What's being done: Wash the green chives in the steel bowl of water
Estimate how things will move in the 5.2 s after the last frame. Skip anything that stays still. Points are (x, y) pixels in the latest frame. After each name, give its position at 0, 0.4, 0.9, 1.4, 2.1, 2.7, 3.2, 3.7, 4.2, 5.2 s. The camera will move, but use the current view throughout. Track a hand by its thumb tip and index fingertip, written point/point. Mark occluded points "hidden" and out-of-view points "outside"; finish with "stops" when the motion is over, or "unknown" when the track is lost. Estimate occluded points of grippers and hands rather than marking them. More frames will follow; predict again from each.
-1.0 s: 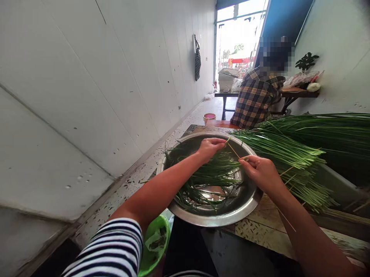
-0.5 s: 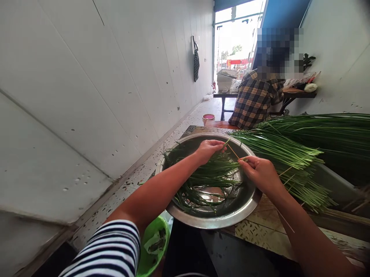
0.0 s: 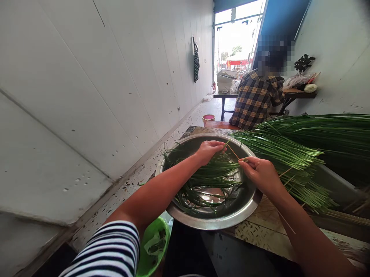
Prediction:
thin bamboo skewer: (260, 188) (260, 188) (260, 188) (261, 189) (259, 184) (260, 186) (261, 188) (262, 189) (262, 190) (292, 152)
bunch of green chives: (213, 172) (212, 173) (213, 173) (213, 173) (212, 174) (212, 172) (213, 172) (213, 172) (214, 173) (239, 156)
left hand: (228, 146)/(225, 145) (227, 146)/(225, 145) (227, 146)/(225, 145) (227, 147)/(227, 145) (224, 165)/(226, 165) (226, 153)/(225, 152) (229, 146)/(227, 146) (230, 147)/(227, 147) (233, 151)/(231, 148) (211, 180)/(211, 176)
right hand: (240, 162)/(238, 166) (239, 162)/(237, 166) (239, 162)/(238, 166) (240, 162)/(239, 166) (241, 159)/(238, 160) (240, 161)/(237, 164) (239, 162)/(239, 167) (239, 163)/(238, 168) (241, 162)/(239, 166) (287, 140)/(284, 132)

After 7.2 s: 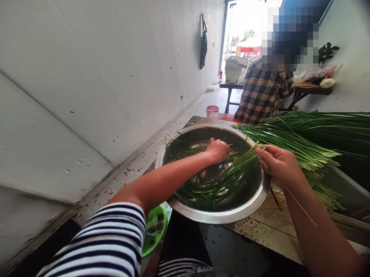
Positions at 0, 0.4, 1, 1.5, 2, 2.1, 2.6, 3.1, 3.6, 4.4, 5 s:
thin bamboo skewer: (279, 179) (273, 178) (267, 180) (267, 179) (267, 180) (268, 180) (268, 181) (268, 181) (272, 178) (273, 181) (273, 181)
bunch of green chives: (228, 176) (227, 174) (224, 171) stops
left hand: (228, 158)/(226, 155) (224, 152)/(226, 152) (235, 136)/(234, 136) (236, 136)/(236, 135) (235, 135)/(236, 134) (235, 135)/(236, 134) (235, 136)/(236, 135) (239, 143)/(242, 141) (229, 157)/(231, 151) (236, 141)/(232, 138) (236, 139)/(231, 136)
right hand: (256, 150)/(254, 151) (251, 152)/(251, 153) (248, 152)/(244, 151) (249, 153)/(244, 153) (248, 153)/(244, 152) (248, 152)/(244, 153) (249, 153)/(244, 154) (250, 151)/(246, 149) (250, 153)/(245, 152) (250, 152)/(247, 156) (249, 153)/(245, 157)

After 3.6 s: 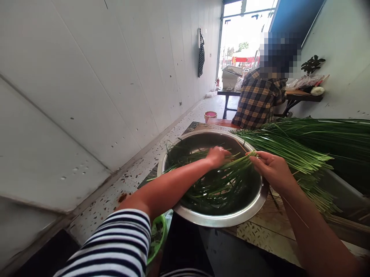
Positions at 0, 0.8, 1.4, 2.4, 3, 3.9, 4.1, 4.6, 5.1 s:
thin bamboo skewer: (272, 182) (273, 185) (273, 185) (273, 186) (275, 188) (271, 184) stops
left hand: (230, 161)/(231, 156) (236, 146)/(231, 143) (236, 144)/(231, 141) (235, 144)/(230, 141) (237, 146)/(235, 143) stops
right hand: (250, 158)/(245, 157) (250, 157)/(247, 161) (249, 158)/(245, 161) (249, 158)/(246, 162) (250, 158)/(249, 164) (250, 156)/(247, 160) (249, 157)/(249, 163) (249, 158)/(247, 162) (249, 157)/(246, 161)

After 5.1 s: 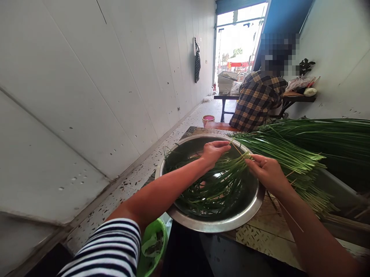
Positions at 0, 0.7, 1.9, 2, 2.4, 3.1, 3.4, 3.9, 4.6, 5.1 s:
thin bamboo skewer: (267, 186) (267, 186) (267, 186) (267, 186) (267, 186) (266, 187) (272, 187) (253, 177) (277, 191) (271, 191)
large steel bowl: (210, 182) (210, 182) (210, 182) (210, 182) (210, 182) (210, 182) (210, 182) (210, 182) (215, 189) (213, 193)
left hand: (233, 147)/(230, 143) (234, 146)/(230, 144) (233, 145)/(230, 143) (233, 145)/(230, 143) (233, 146)/(231, 143) (238, 154)/(241, 153) (223, 163)/(225, 159) (220, 162)/(220, 160) (217, 168)/(220, 168) (229, 150)/(229, 150)
right hand: (244, 160)/(242, 164) (244, 160)/(241, 164) (244, 161)/(242, 165) (244, 161)/(243, 165) (244, 161)/(244, 166) (245, 159)/(241, 158) (247, 166)/(244, 164) (240, 166)/(236, 162) (247, 165)/(248, 171) (244, 165)/(245, 170)

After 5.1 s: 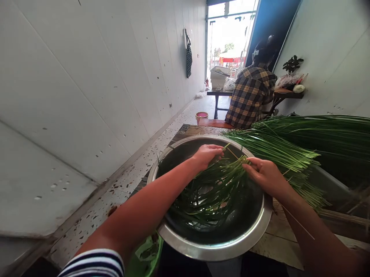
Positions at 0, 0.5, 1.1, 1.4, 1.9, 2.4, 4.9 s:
thin bamboo skewer: (269, 192) (271, 194) (272, 195) (273, 195) (273, 195) (274, 195) (274, 199)

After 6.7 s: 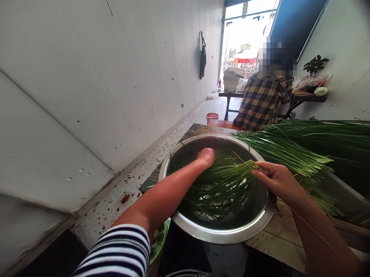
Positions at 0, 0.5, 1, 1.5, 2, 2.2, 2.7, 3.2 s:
left hand: (214, 160)/(214, 155) (208, 159)/(210, 156) (227, 150)/(227, 149) (237, 150)/(234, 149) stops

